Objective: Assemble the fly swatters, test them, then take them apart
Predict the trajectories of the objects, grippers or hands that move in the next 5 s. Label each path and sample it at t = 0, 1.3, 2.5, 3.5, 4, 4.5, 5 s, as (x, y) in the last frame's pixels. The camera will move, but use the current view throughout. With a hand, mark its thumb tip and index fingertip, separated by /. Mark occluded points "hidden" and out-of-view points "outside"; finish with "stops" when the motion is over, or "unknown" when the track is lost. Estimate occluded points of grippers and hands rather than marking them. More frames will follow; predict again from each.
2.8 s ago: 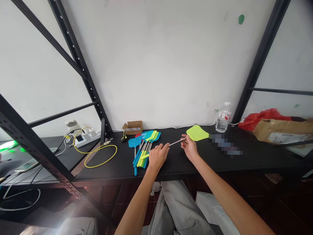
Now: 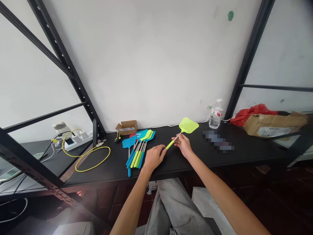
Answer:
lime-yellow fly swatter: (187, 127) (179, 132) stops
blue fly swatter: (152, 135) (163, 133) (182, 135) (193, 127) (197, 127) (198, 130) (202, 126)
left hand: (166, 149)/(166, 148) (156, 145)/(155, 145) (163, 147)/(164, 146) stops
right hand: (177, 134)/(175, 137) (176, 140)/(172, 138) (172, 137)/(171, 140) (174, 137)/(171, 141) (179, 133)/(175, 138) (171, 140)/(168, 145) (179, 134)/(176, 138)

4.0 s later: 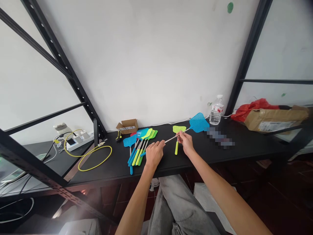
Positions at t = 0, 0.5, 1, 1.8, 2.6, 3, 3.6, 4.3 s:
blue fly swatter: (197, 124) (199, 127) (202, 123) (209, 120) (215, 122) (219, 121) (209, 120) (198, 118)
right hand: (180, 131)/(176, 135) (172, 137)/(169, 143) (180, 131)/(177, 136) (176, 134)/(172, 139) (187, 129)/(182, 134) (192, 128)/(185, 134) (174, 135)/(168, 140) (177, 131)/(174, 134)

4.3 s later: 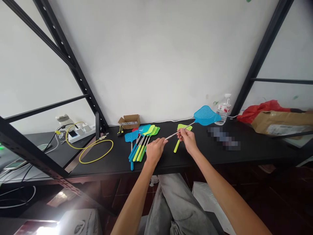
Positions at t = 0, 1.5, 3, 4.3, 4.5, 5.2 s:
blue fly swatter: (204, 117) (183, 117) (178, 125) (173, 126) stops
lime-yellow fly swatter: (155, 131) (155, 131) (154, 131) (174, 126) (176, 130) (178, 131)
left hand: (167, 141)/(165, 140) (166, 142)/(164, 146) (152, 143)/(153, 140) (162, 140)/(162, 135) (165, 141)/(165, 137) (165, 141)/(165, 138)
right hand: (180, 129)/(177, 132) (175, 127)/(171, 130) (181, 139)/(181, 133) (168, 135)/(164, 136) stops

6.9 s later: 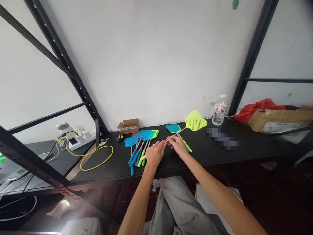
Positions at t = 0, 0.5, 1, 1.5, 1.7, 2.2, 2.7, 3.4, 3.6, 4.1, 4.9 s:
lime-yellow fly swatter: (194, 122) (195, 121) (196, 119) (210, 113) (214, 112) (218, 111) (220, 108) (226, 105) (230, 103) (241, 99) (254, 95)
right hand: (168, 137)/(166, 140) (170, 135)/(168, 139) (172, 132)/(171, 137) (187, 123)/(186, 127) (193, 120)/(192, 124) (200, 117)/(198, 121) (173, 135)/(172, 137) (176, 133)/(175, 136) (181, 130)/(181, 134) (193, 123)/(192, 127) (202, 119)/(200, 124)

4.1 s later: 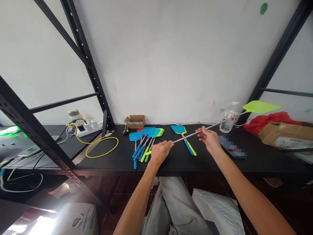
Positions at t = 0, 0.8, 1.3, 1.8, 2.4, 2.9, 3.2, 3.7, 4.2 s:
lime-yellow fly swatter: (258, 107) (273, 104) (277, 99) (275, 93) (253, 94) (235, 101) (236, 100) (242, 106) (215, 105)
left hand: (172, 145)/(172, 143) (173, 146)/(171, 144) (172, 145)/(169, 147) (172, 145)/(167, 148) (172, 145)/(167, 148) (171, 144)/(171, 142) (171, 144)/(169, 147) stops
right hand: (201, 126)/(199, 130) (211, 123)/(208, 128) (211, 121)/(207, 127) (208, 121)/(203, 126) (191, 127)/(186, 133) (179, 134)/(173, 137) (203, 116)/(198, 117) (227, 112)/(218, 118) (204, 112)/(196, 120)

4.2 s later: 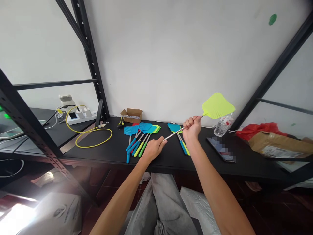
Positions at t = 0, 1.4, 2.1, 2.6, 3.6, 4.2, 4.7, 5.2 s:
lime-yellow fly swatter: (216, 107) (185, 124) (181, 117) (173, 126) (181, 127) stops
green fly swatter: (156, 129) (156, 129) (156, 129) (156, 130) (172, 125) (181, 132) (191, 133) (201, 128)
left hand: (166, 141)/(164, 145) (165, 140)/(163, 144) (164, 140)/(164, 139) (153, 141)/(154, 139) (160, 139)/(162, 135) (165, 140)/(166, 139) (161, 139)/(162, 139) (164, 141)/(165, 139)
right hand: (204, 113)/(195, 121) (182, 125)/(176, 127) (168, 131)/(164, 132) (177, 137)/(177, 138) (168, 137)/(164, 138) (173, 134)/(169, 136) (184, 132)/(180, 134) (177, 134)/(173, 136)

